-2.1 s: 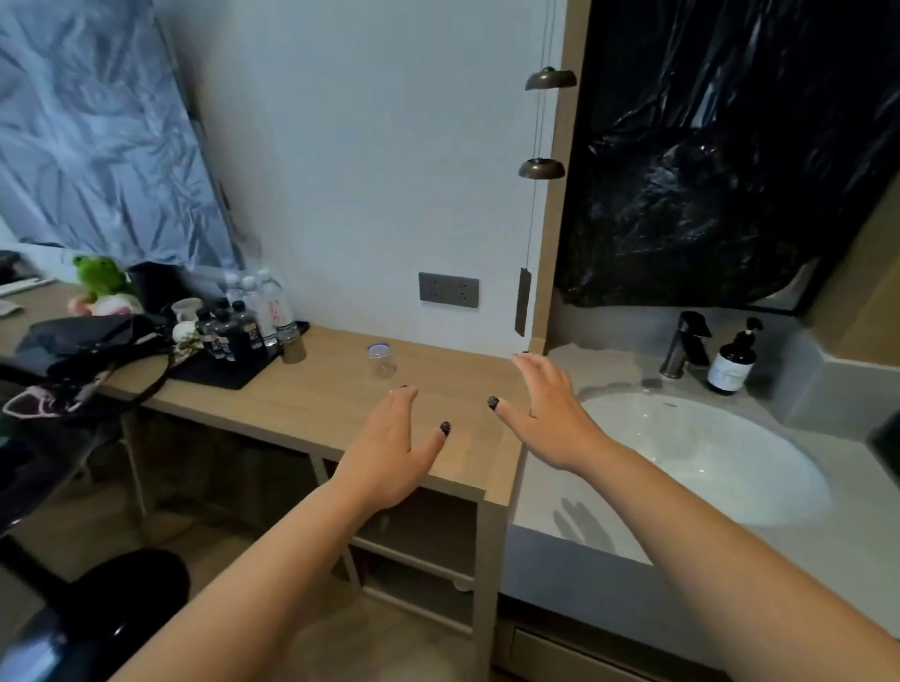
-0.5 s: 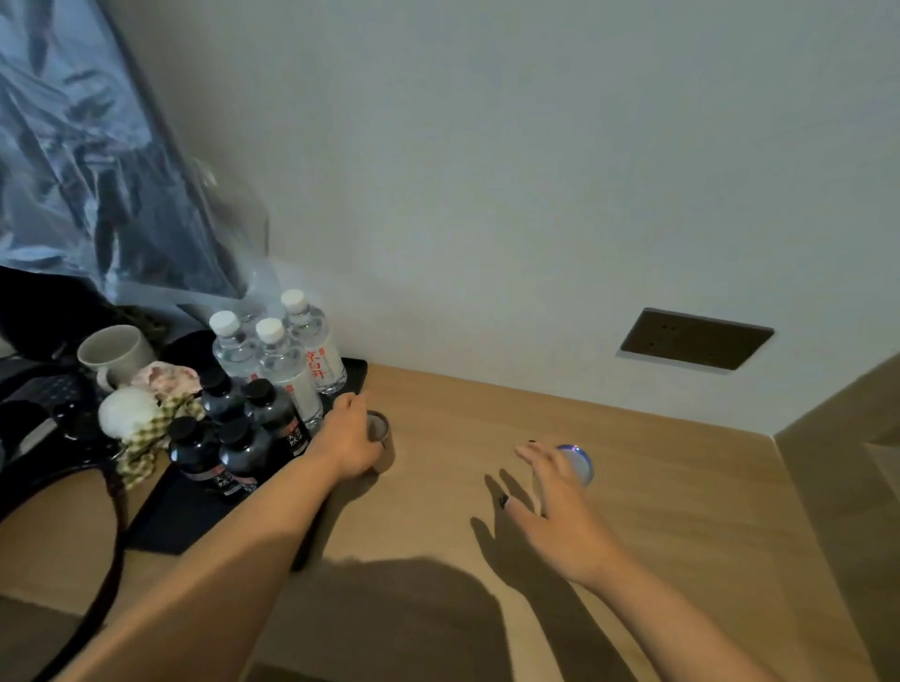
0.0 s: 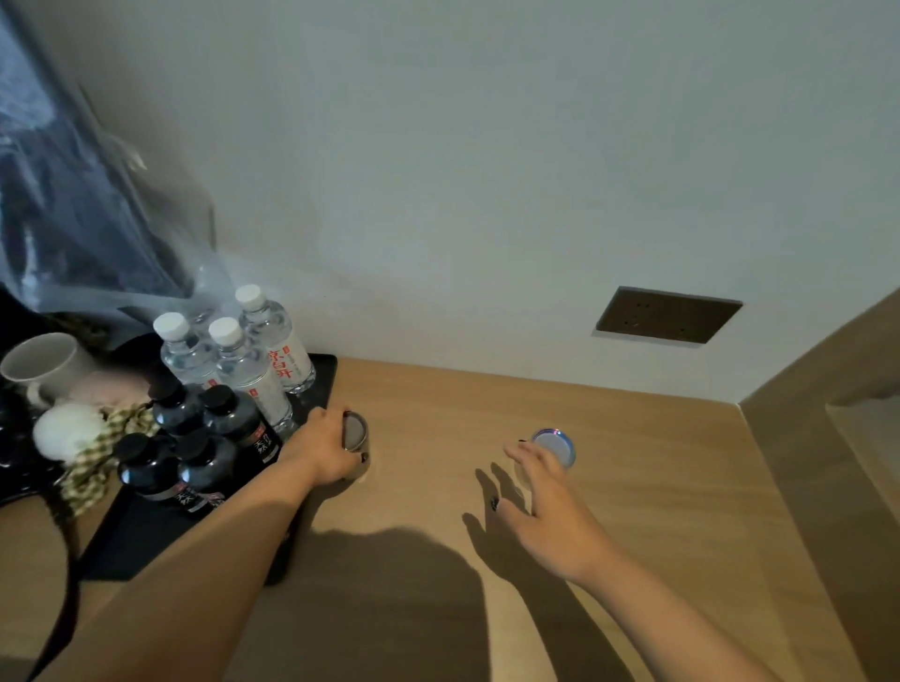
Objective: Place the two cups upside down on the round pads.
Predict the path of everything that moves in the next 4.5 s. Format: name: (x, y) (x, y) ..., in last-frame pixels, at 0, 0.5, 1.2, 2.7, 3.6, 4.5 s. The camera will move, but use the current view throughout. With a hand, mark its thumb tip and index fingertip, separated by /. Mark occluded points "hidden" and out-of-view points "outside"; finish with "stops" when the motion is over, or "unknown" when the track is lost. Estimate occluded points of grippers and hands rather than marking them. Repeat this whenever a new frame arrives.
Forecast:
smoky gray glass cup: (352, 440) (448, 451) (510, 506) (469, 498) outside outside
clear iridescent glass cup: (551, 453) (551, 453) (551, 453) (620, 464) outside hidden
left hand: (365, 458)/(347, 411) (462, 428)/(440, 413) (528, 472)/(514, 467) (473, 447)/(480, 461) outside unknown
right hand: (495, 497)/(502, 441) (440, 515)/(482, 411) (522, 555)/(525, 494) (659, 466)/(644, 449) outside unknown

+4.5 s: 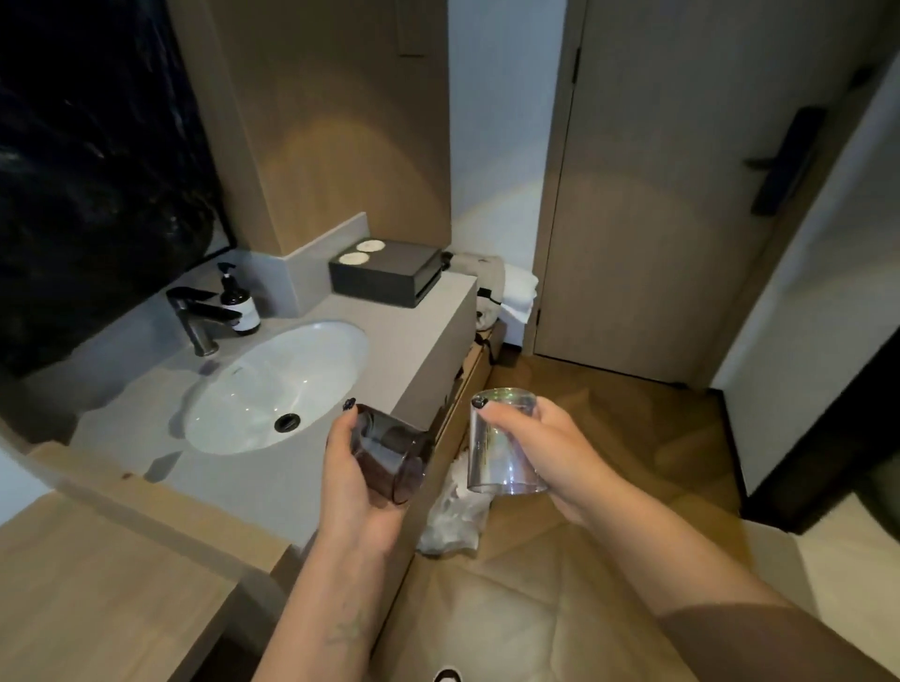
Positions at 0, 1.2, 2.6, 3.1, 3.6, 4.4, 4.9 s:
smoky gray glass cup: (390, 453) (435, 258) (346, 224) (352, 237) (353, 228) (336, 227) (332, 227)
clear iridescent glass cup: (505, 442) (492, 258) (405, 248) (406, 243) (405, 250) (398, 245) (396, 244)
left hand: (367, 404)/(386, 419) (418, 237)/(424, 245) (361, 226)/(331, 220) (367, 245)/(340, 229) (370, 231)/(340, 223) (351, 232)/(320, 219) (350, 230)/(316, 224)
right hand: (480, 407)/(488, 403) (485, 228)/(479, 242) (401, 232)/(396, 227) (404, 223)/(401, 225) (404, 234)/(400, 229) (400, 235)/(385, 218) (369, 256)/(358, 261)

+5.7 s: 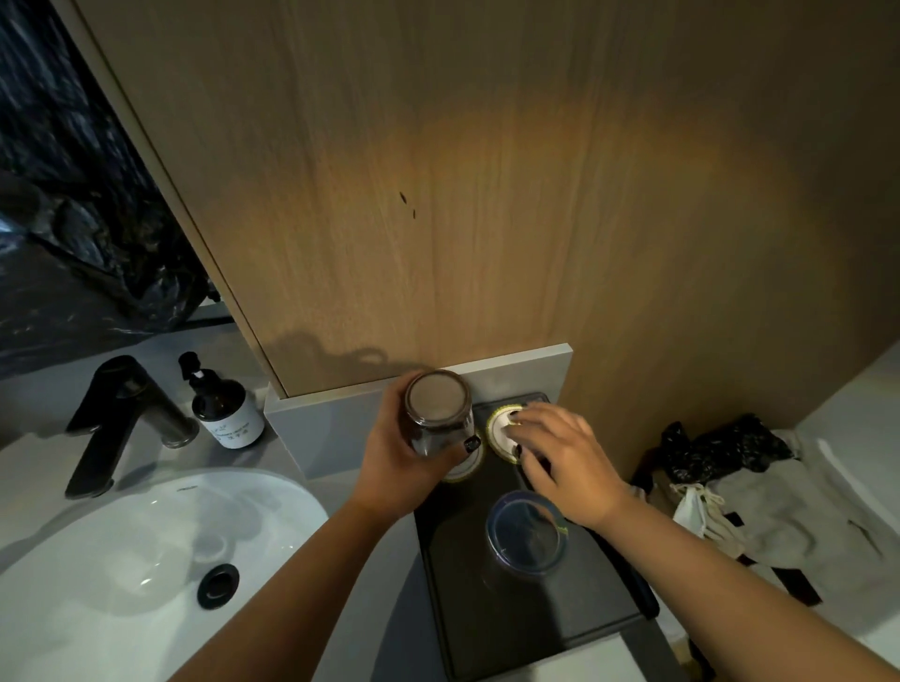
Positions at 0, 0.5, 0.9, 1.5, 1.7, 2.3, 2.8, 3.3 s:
clear iridescent glass cup: (525, 536) (525, 536) (525, 536) (525, 536) (525, 536) (551, 494) (537, 401) (522, 410)
left hand: (467, 450)/(428, 380) (477, 456)/(440, 386) (474, 454)/(436, 387) (475, 461)/(442, 392) (477, 460)/(443, 392) (427, 478)/(401, 441) (524, 527)/(509, 482) (530, 524)/(507, 464)
right hand: (525, 448)/(508, 431) (525, 458)/(514, 431) (525, 457)/(513, 429) (556, 439)/(535, 421) (555, 532)/(536, 480) (562, 534)/(571, 459) (536, 414)/(556, 359) (521, 424)/(536, 371)

